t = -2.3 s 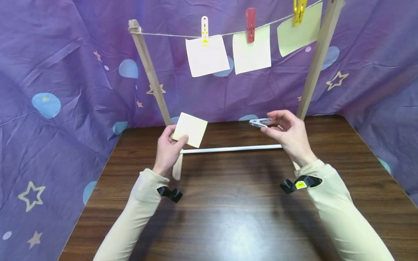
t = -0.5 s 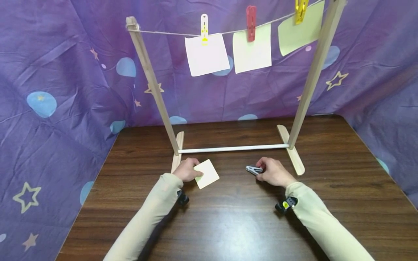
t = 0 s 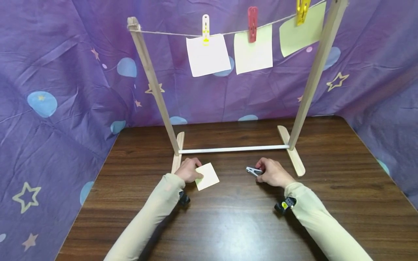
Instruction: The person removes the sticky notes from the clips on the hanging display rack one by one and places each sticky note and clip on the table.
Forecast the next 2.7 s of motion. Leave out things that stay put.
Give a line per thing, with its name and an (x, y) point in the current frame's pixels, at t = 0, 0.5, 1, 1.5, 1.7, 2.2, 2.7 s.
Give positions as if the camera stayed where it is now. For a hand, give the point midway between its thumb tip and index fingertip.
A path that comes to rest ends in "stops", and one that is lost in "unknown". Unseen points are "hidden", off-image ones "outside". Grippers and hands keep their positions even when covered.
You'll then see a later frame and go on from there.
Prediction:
left hand: (208, 171) (209, 171) (204, 153) (192, 123) (191, 112) (201, 84) (207, 71)
right hand: (262, 173) (262, 172) (268, 147) (272, 93) (267, 72) (247, 34) (228, 27)

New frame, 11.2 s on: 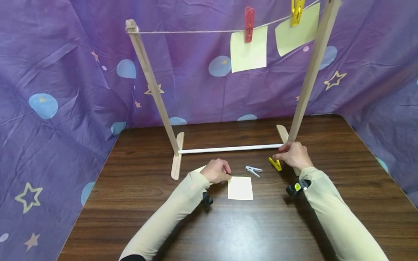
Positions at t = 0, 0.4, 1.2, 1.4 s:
left hand: (235, 174) (230, 154) (222, 90) (227, 82)
right hand: (281, 153) (287, 129) (294, 37) (284, 26)

